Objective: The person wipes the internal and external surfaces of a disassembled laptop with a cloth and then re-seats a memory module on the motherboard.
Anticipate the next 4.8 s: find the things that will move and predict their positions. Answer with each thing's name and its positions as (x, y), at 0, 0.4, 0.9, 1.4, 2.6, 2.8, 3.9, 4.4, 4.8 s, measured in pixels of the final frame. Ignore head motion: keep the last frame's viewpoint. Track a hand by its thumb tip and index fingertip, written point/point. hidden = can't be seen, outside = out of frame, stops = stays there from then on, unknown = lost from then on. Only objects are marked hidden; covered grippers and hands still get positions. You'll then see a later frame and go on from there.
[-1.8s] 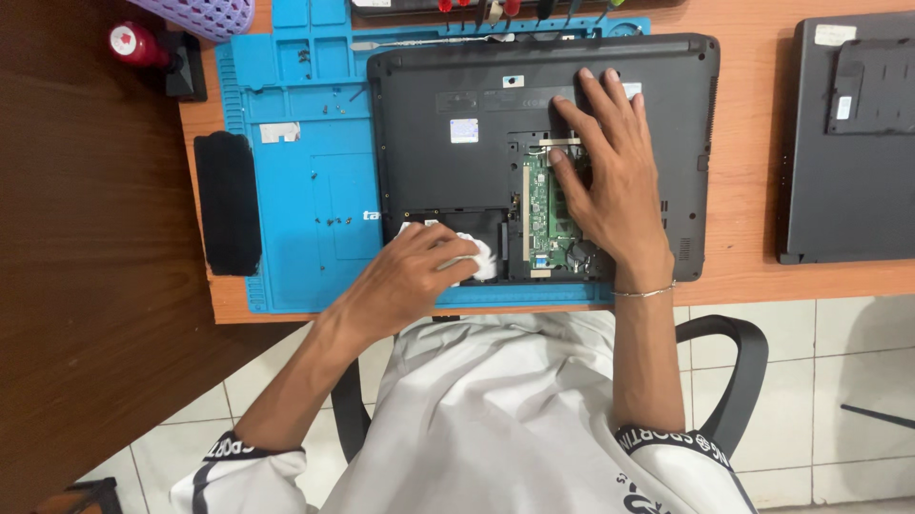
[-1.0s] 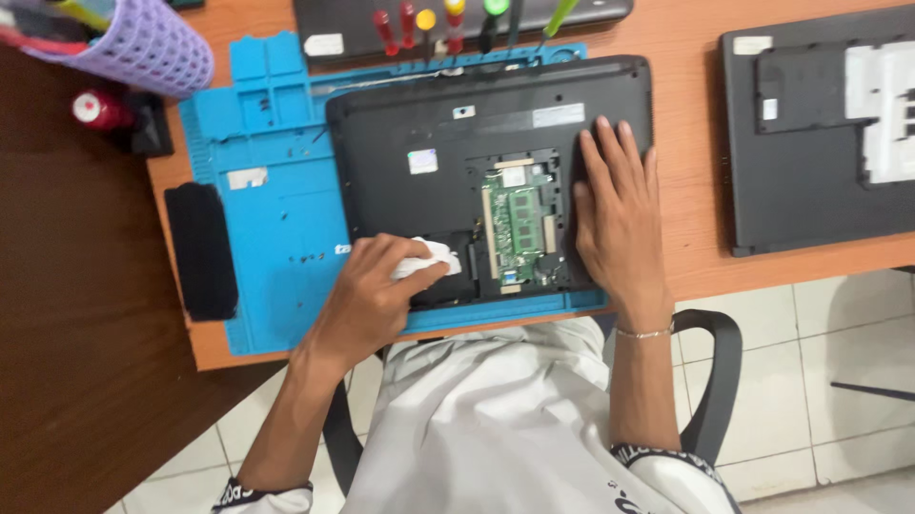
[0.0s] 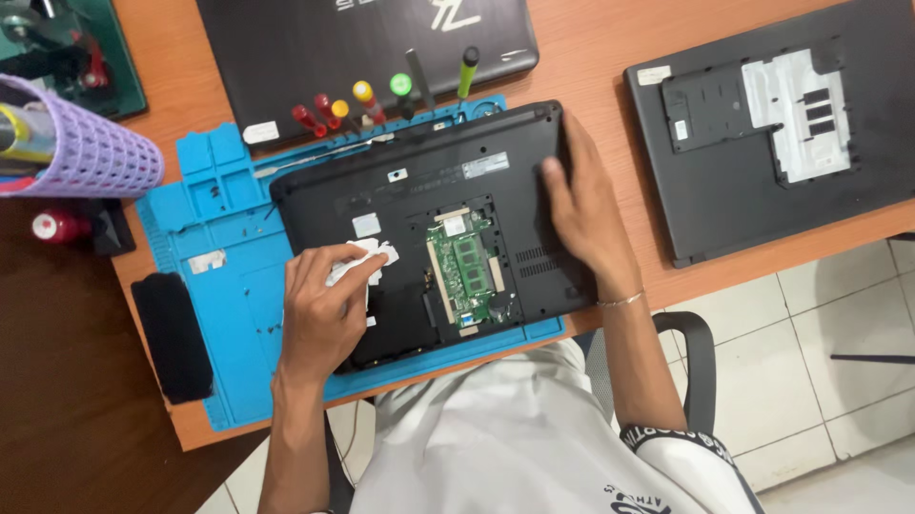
white cloth: (366, 263) (368, 246) (369, 242) (369, 243) (372, 245) (371, 241) (395, 249) (406, 205) (357, 202)
left hand: (360, 280)/(383, 260) (363, 264)/(382, 243) (364, 261)/(383, 240) (364, 263)/(385, 240) (369, 260)/(386, 239) (369, 259)/(384, 239) (392, 282)/(414, 246) (402, 250)/(427, 205) (381, 253)/(374, 196)
right hand: (547, 164)/(572, 115) (561, 102)/(560, 118) (563, 84)/(563, 131) (542, 77)/(565, 136) (585, 176)/(592, 178) (587, 184)/(595, 192) (532, 236)/(544, 187) (532, 241)/(546, 192) (534, 243)/(545, 195)

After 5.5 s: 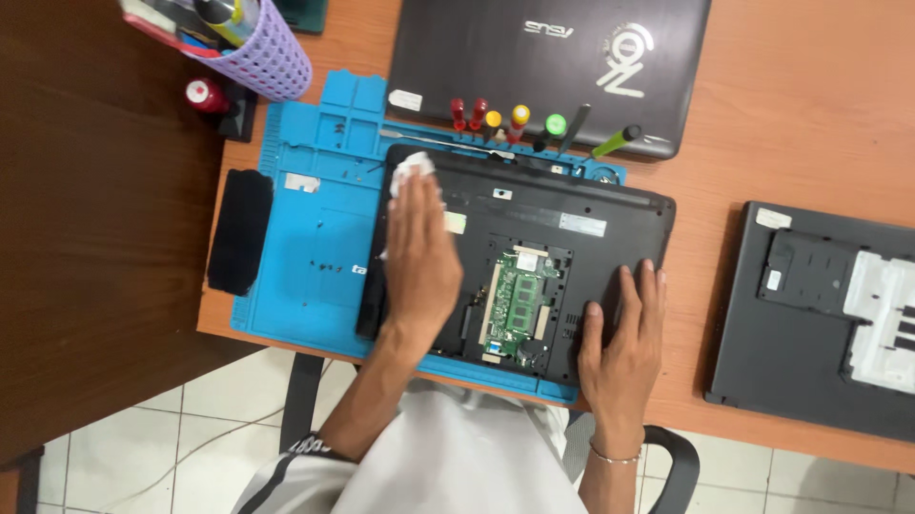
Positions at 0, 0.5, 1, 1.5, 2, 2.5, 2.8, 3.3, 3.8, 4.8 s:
white cloth: (412, 177) (398, 177) (413, 186) (432, 210) (481, 254) (488, 250) (495, 245) (542, 254) (528, 252) (456, 173)
left hand: (440, 226)/(431, 178) (440, 228)/(408, 177) (458, 243)/(428, 191) (462, 268)/(443, 215) (484, 315)/(491, 267) (491, 306)/(500, 262) (492, 303)/(507, 258) (499, 286)/(553, 267) (497, 286)/(543, 257) (495, 224)/(466, 168)

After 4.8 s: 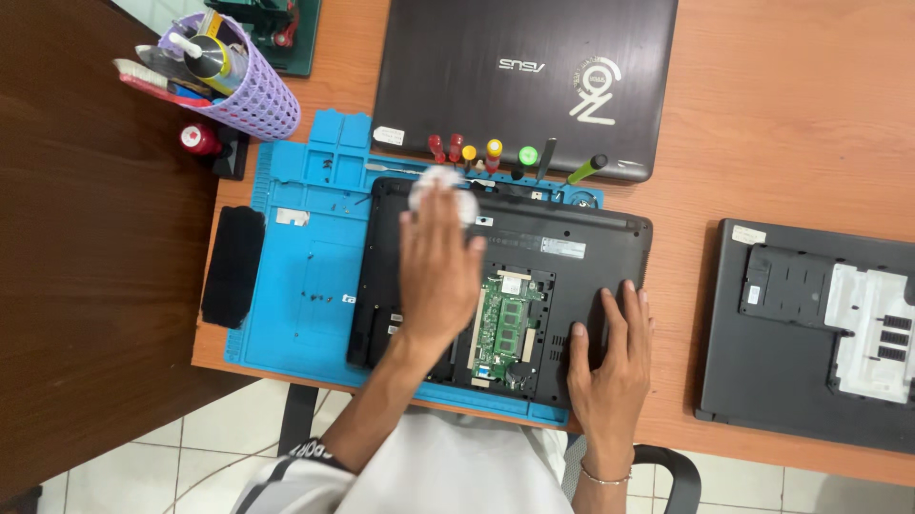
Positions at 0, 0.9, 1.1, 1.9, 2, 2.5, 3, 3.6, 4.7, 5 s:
white cloth: (442, 194) (445, 227) (382, 227) (620, 225) (623, 255) (623, 312) (619, 366) (574, 390) (518, 383) (554, 379)
left hand: (482, 241)/(450, 189) (487, 277)/(451, 221) (437, 269)/(388, 220) (606, 298)/(636, 235) (594, 318)/(636, 260) (592, 374)/(637, 321) (589, 416)/(637, 376) (543, 441)/(593, 412) (453, 335)/(461, 330) (433, 321)/(444, 320)
right hand: (581, 326)/(605, 293) (578, 326)/(601, 294) (574, 328)/(600, 294) (613, 355)/(640, 319) (617, 355)/(641, 321) (671, 375)/(655, 331) (695, 393)/(661, 336) (636, 419)/(659, 370) (542, 389)/(545, 370) (565, 395)/(564, 369)

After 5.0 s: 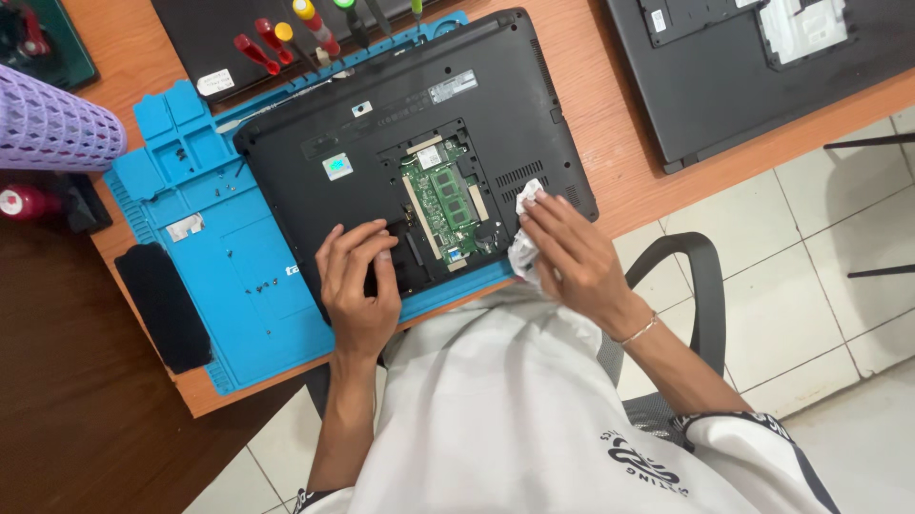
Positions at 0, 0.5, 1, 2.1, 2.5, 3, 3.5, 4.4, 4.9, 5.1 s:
white cloth: (526, 234) (499, 201) (505, 237) (472, 260) (470, 266) (480, 255) (454, 276) (518, 250) (553, 231) (601, 208)
right hand: (546, 243)/(529, 218) (527, 235)/(496, 219) (518, 267)/(508, 255) (481, 292)/(478, 285) (484, 289)/(493, 288) (492, 286)/(502, 286) (473, 303)/(480, 301) (534, 275)/(529, 268) (562, 256)/(550, 247) (597, 236)/(587, 227)

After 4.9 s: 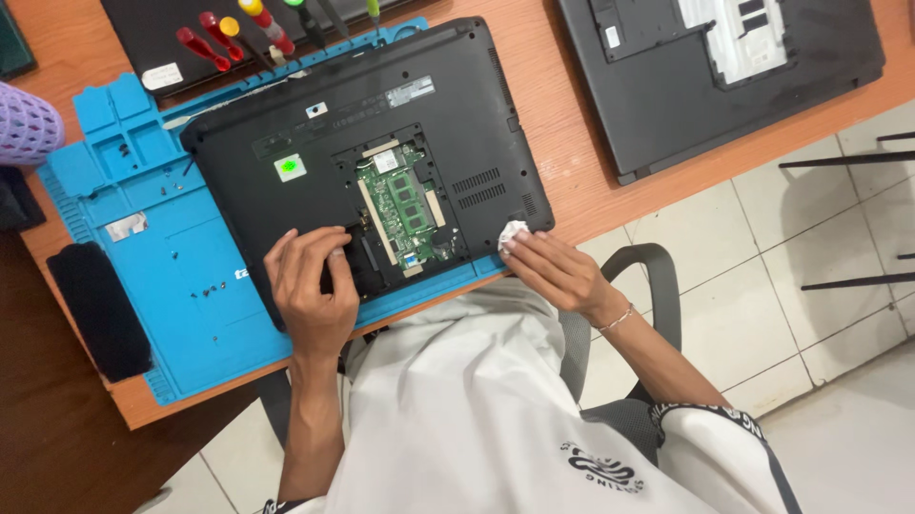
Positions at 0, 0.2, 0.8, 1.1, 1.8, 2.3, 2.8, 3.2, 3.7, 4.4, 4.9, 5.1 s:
white cloth: (513, 236) (558, 213) (527, 177) (555, 167) (523, 123) (502, 87) (484, 66) (450, 68) (438, 67) (421, 65) (393, 64) (379, 62)
right hand: (522, 261)/(510, 251) (555, 240)/(545, 231) (554, 223)/(522, 189) (570, 220)/(543, 172) (528, 188)/(512, 132) (459, 183)/(484, 100) (449, 181)/(470, 84) (435, 180)/(439, 85) (445, 101)/(473, 14) (402, 179)/(403, 79) (398, 171)/(383, 82) (381, 174)/(369, 79)

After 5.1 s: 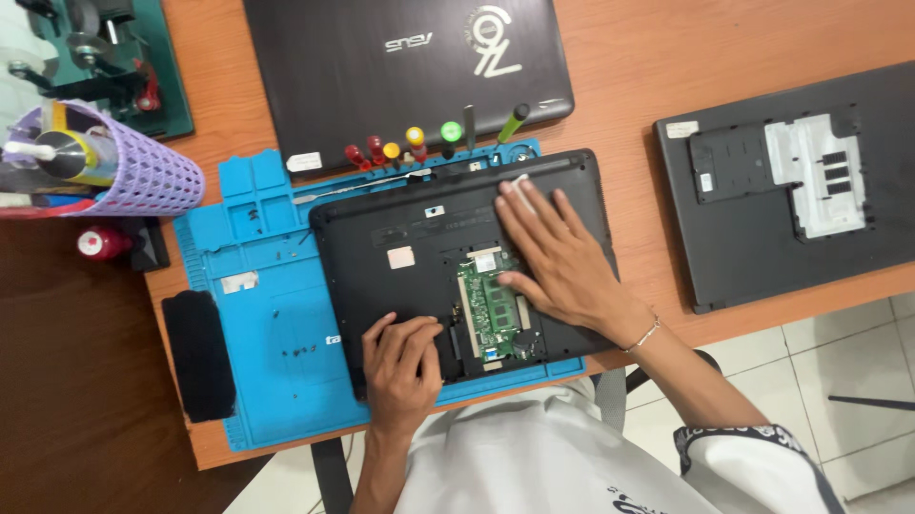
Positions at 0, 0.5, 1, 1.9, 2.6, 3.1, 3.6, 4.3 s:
white cloth: (518, 184) (389, 218) (330, 215) (434, 257) (449, 266) (466, 332) (536, 295) (506, 347)
left hand: (425, 334)/(436, 326) (381, 344)/(385, 340) (324, 343)/(328, 338) (318, 343)/(324, 337) (324, 338)/(331, 335) stops
right hand: (497, 277)/(505, 196) (405, 311)/(378, 235) (360, 311)/(323, 240) (438, 344)/(424, 277) (435, 340)/(434, 282) (487, 385)/(455, 352) (552, 344)/(520, 309) (510, 380)/(491, 365)

